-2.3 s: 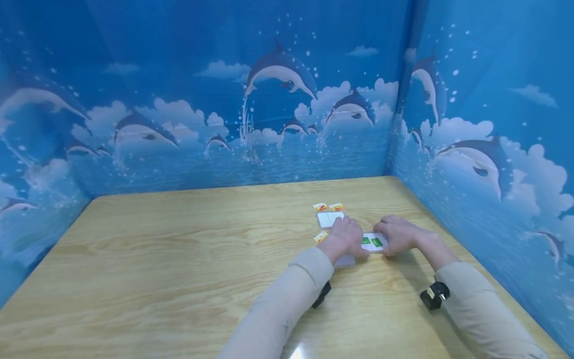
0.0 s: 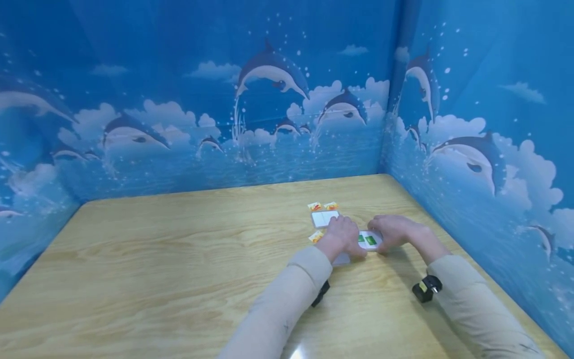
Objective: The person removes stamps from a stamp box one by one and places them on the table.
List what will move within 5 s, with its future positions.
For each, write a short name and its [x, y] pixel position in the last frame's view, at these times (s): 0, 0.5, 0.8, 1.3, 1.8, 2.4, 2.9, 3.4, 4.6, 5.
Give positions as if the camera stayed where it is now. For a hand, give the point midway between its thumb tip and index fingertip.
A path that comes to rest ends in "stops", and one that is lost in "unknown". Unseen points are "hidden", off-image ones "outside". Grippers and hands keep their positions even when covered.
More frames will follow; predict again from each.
clear plastic box lid: [367, 239] [366, 237] [366, 236] [367, 233] [378, 220] [395, 225] [393, 227] stops
right hand: [373, 242] [371, 238] [370, 238] [371, 236] [383, 221] [401, 224] [398, 228] [396, 223] [380, 217] [374, 226]

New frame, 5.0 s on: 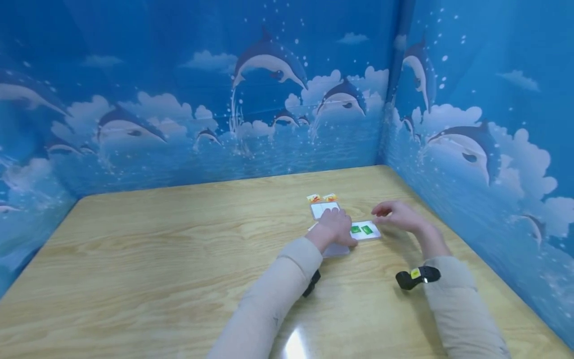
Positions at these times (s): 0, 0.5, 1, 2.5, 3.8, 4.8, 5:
green stamp: [367, 229] [367, 229] [366, 228] [366, 206] [364, 214] hidden hidden
right hand: [373, 218] [366, 229] [366, 229] [369, 203] [366, 207] [357, 225] [357, 226]

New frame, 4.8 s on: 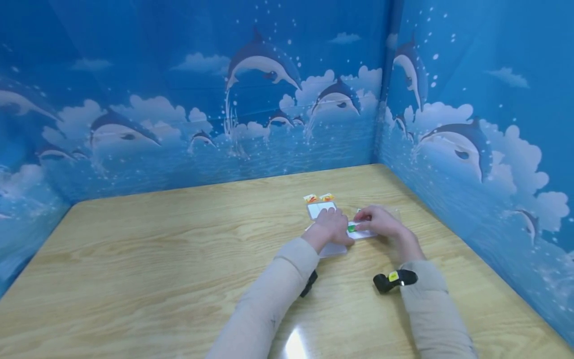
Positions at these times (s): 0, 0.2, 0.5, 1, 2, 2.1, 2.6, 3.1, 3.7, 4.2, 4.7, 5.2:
green stamp: [352, 228] [352, 228] [351, 228] [352, 228] [351, 224] [351, 224] [352, 223] [355, 210] [348, 215] [348, 214] [348, 216] hidden
right hand: [354, 224] [354, 225] [354, 228] [355, 228] [352, 224] [352, 223] [355, 220] [360, 208] [352, 213] [352, 214] [354, 209] [376, 205]

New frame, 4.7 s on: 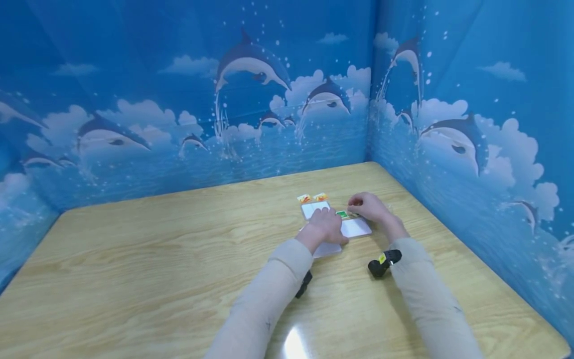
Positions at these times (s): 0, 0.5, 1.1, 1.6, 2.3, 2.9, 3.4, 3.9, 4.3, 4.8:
clear plastic box lid: hidden [383, 212] [388, 211] [387, 212] [373, 208] [362, 211] [356, 220] [355, 224] stops
left hand: [342, 235] [347, 223] [363, 214] [368, 217] [357, 211] [349, 219] [346, 228] [345, 233] stops
right hand: [348, 208] [369, 203] [385, 208] [385, 214] [374, 209] [363, 211] [359, 219] [357, 223] [357, 226] [358, 230]

